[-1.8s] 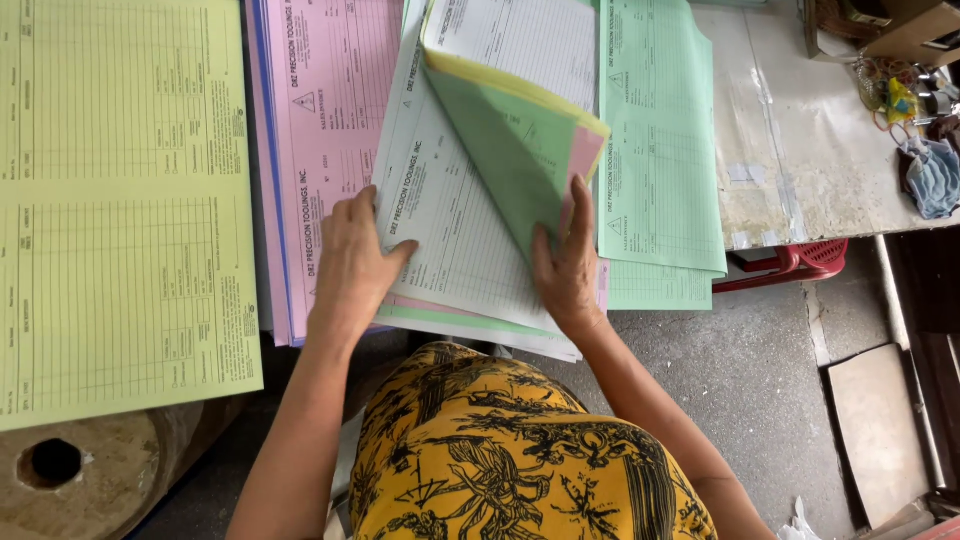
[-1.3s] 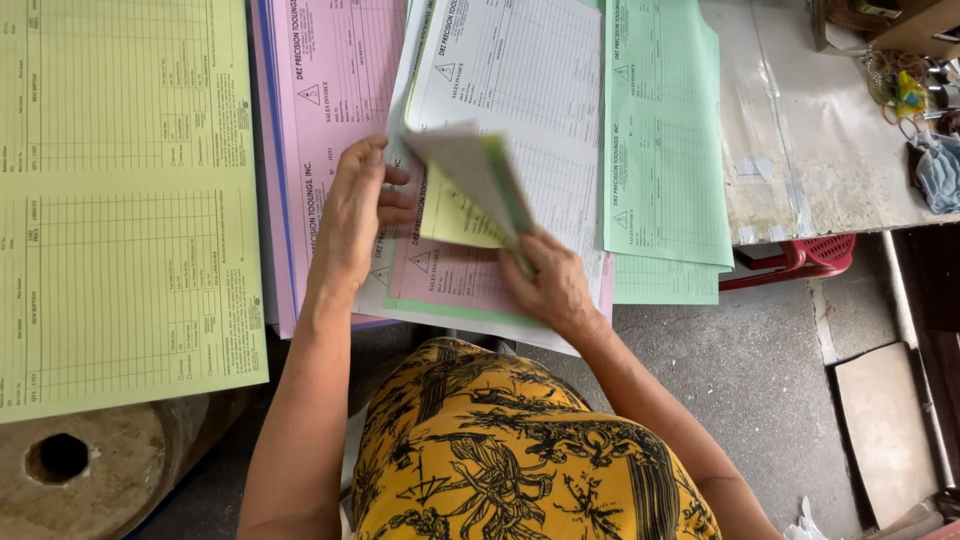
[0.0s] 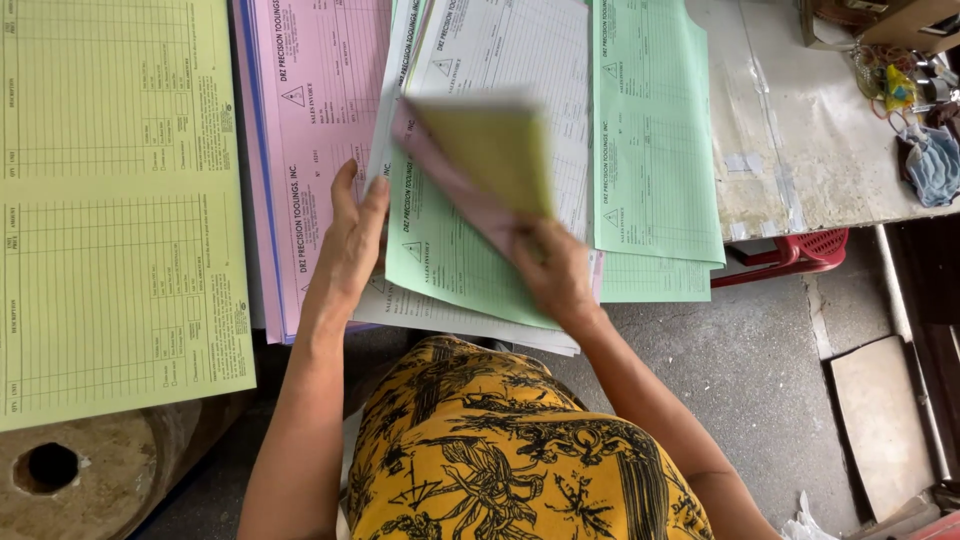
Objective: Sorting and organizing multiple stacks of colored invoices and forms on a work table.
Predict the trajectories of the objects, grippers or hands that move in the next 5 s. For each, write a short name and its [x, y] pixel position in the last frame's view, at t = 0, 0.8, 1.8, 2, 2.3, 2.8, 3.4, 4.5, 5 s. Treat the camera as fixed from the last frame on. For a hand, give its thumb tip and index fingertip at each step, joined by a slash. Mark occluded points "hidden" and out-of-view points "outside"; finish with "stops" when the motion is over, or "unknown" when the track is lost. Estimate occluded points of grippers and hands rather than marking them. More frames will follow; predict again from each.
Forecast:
thick bundle of multicolored invoices: [502, 120] [508, 101] [497, 124] [497, 125] [488, 135] [495, 123] [495, 131] hidden [747, 116]
left hand: [387, 197]/[350, 166] [373, 229]/[343, 177] [389, 237]/[353, 171] [370, 216]/[361, 190] [374, 174]/[360, 154] [408, 215]/[368, 180] [375, 181]/[363, 198] [605, 258]/[624, 221] [646, 239]/[653, 225]
right hand: [510, 244]/[508, 229] [530, 239]/[517, 207] [530, 248]/[525, 199] [518, 258]/[490, 224] [461, 309]/[472, 267] [520, 242]/[515, 213] [471, 284]/[474, 250] unknown

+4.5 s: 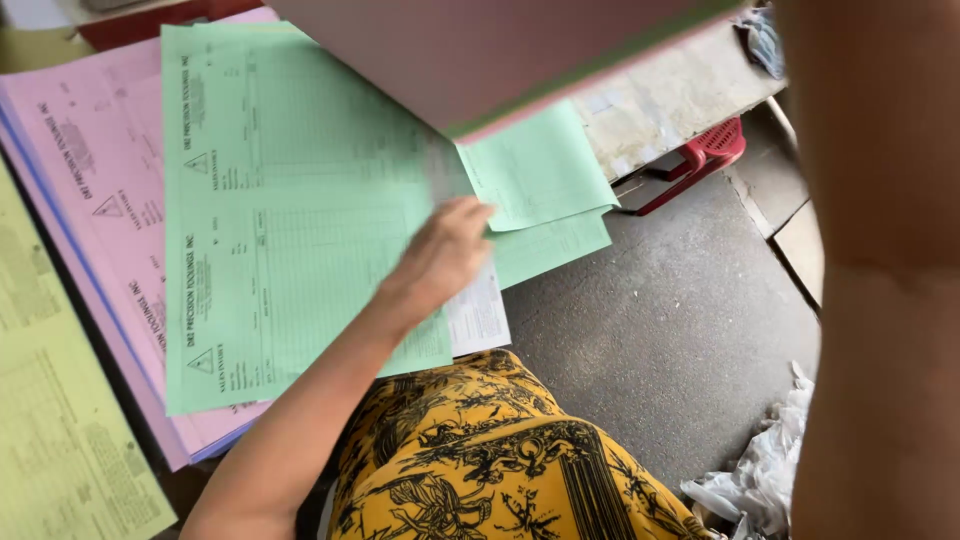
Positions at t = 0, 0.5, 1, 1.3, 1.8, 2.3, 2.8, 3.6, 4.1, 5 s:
thick bundle of multicolored invoices: hidden [532, 82] [623, 21] outside [602, 118] [659, 73] [690, 0] [845, 143] [767, 38] [630, 56]
left hand: [478, 249]/[482, 209] [518, 215]/[520, 200] [495, 72]/[390, 2] outside [524, 62]/[501, 38] [544, 8]/outside outside [688, 69]/[663, 46] outside outside

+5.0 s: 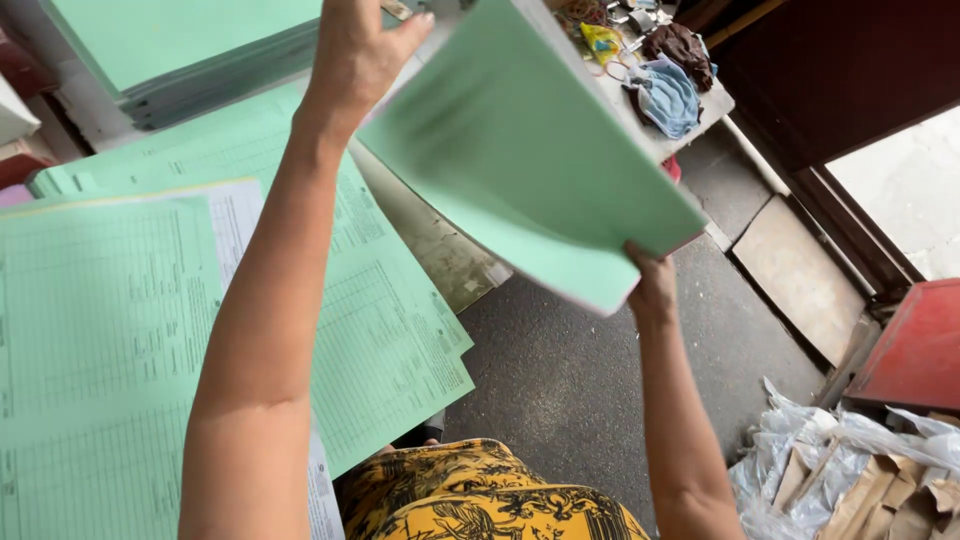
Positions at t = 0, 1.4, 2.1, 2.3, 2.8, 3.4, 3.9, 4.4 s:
thick bundle of multicolored invoices: [525, 158] [464, 166] stops
thin bundle of multicolored invoices: [237, 225] [237, 225] [237, 225] [237, 225] [237, 225] [121, 413] [97, 409] [59, 356]
green invoice sheet: [105, 360] [105, 360] [105, 360] [105, 360] [206, 352] outside outside [43, 436]
metal ruler: outside outside outside outside [388, 35] stops
left hand: [427, 21]/outside [321, 55]/[308, 11] [294, 73]/[280, 27] [278, 78]/[268, 8] [9, 440]/outside outside outside outside
right hand: [628, 242]/[628, 229] [560, 92]/[558, 78] outside/[485, 2] outside/[475, 7] [424, 275]/[409, 266] outside/[163, 539] [171, 505]/[162, 492] [182, 404]/[41, 444]

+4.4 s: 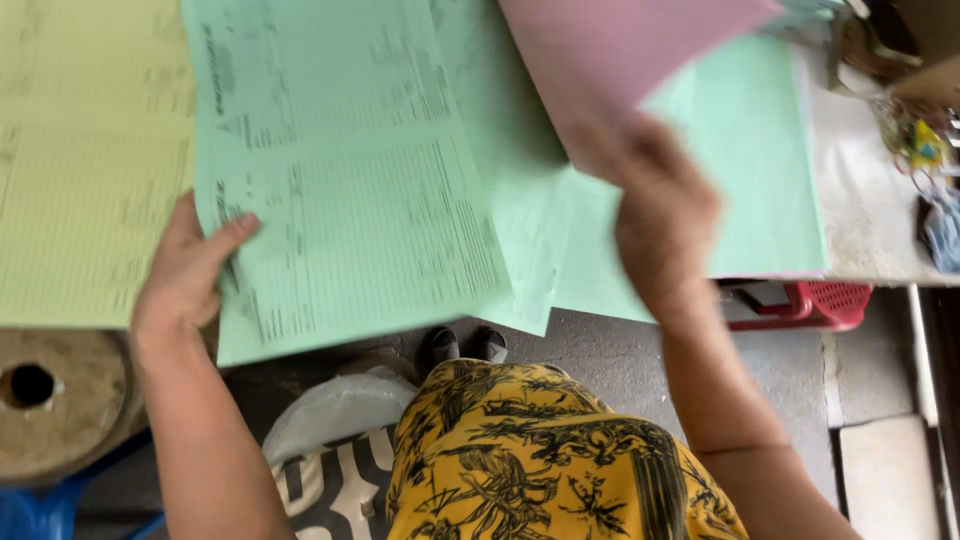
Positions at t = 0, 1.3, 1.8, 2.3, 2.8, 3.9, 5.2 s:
thin bundle of multicolored invoices: [615, 67] [797, 141] [634, 181] [624, 183] [704, 91] [771, 209] [696, 169]
green invoice sheet: [338, 158] [541, 242] [541, 242] [541, 242] [541, 242] [553, 183] [499, 148]
left hand: [249, 222]/[218, 184] [621, 44]/outside [515, 74]/[520, 79] [533, 86]/[542, 49] outside [584, 301]/[588, 243] [374, 239]/[379, 201]
right hand: [638, 162]/[582, 117] [956, 263]/outside [771, 266]/[818, 218] [755, 248]/[772, 214] [828, 205]/[867, 194] [773, 294]/[789, 283] [537, 159]/[551, 154]

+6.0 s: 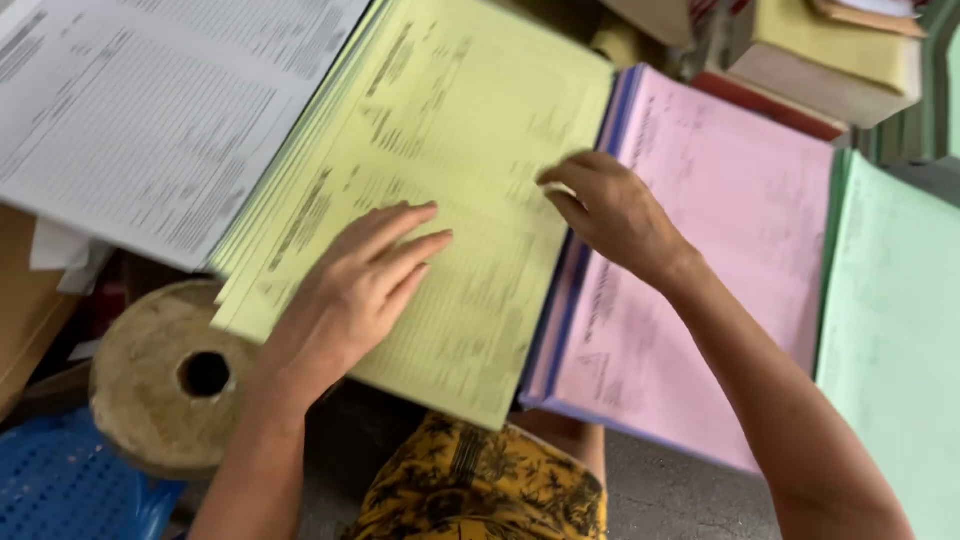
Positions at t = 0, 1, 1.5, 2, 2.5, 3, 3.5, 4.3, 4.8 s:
white, yellow, pink and green invoice set: [158, 105] [152, 66] [311, 157] [469, 191] [683, 259] [684, 264] [738, 273] [846, 316] [816, 311]
white, yellow and pink invoice set: hidden hidden [41, 105] [168, 123] [312, 190] [352, 156] [409, 148] [541, 223] [607, 221]
left hand: [423, 288]/[442, 256] [63, 188]/[58, 171] [80, 195]/[84, 174] [140, 121]/[155, 93] [338, 348]/[353, 326] [286, 292]/[271, 284] [333, 255]/[346, 222] [539, 371]/[546, 354] [540, 335]/[536, 317]
right hand: [541, 197]/[536, 187] [122, 132]/[146, 125] [350, 299]/[326, 265] [462, 301]/[466, 278] [673, 359]/[678, 337] [645, 401]/[644, 389] [801, 352]/[839, 314] [794, 451]/[800, 438] [828, 438]/[827, 422]

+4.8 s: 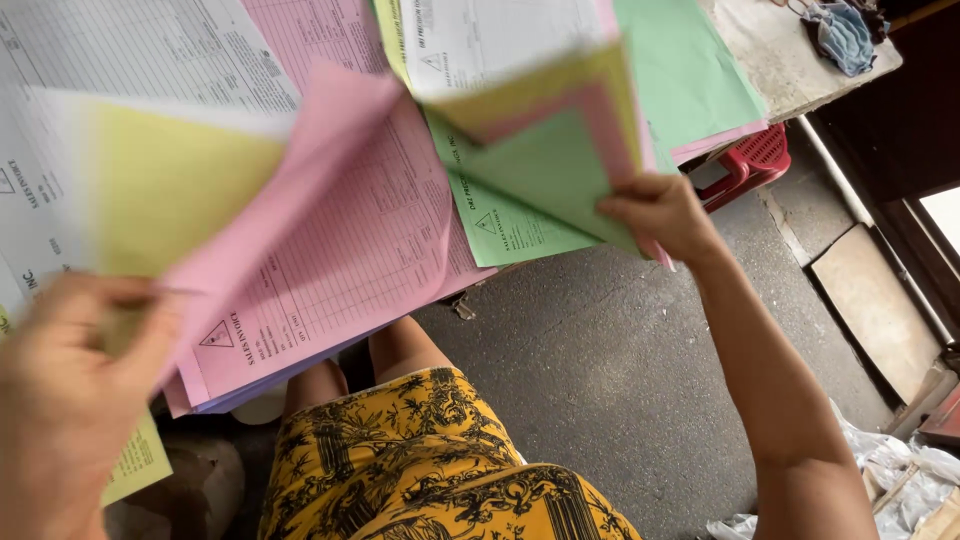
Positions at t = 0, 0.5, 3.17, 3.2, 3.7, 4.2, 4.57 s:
white, yellow, pink and green invoice set: [533, 105] [556, 45] [566, 76] [566, 76] [543, 98] [531, 100] [566, 88]
white, yellow and pink invoice set: [165, 165] [347, 141] hidden hidden hidden hidden hidden
white, yellow and pink invoice set: hidden hidden outside outside outside [184, 241] [94, 288]
left hand: [199, 317]/[190, 303] [481, 242]/[501, 204] [31, 521]/[17, 480] [46, 528]/[31, 482] outside [342, 364]/[346, 340] [260, 376]/[256, 367]
right hand: [609, 207]/[608, 193] [551, 77]/[553, 66] unknown

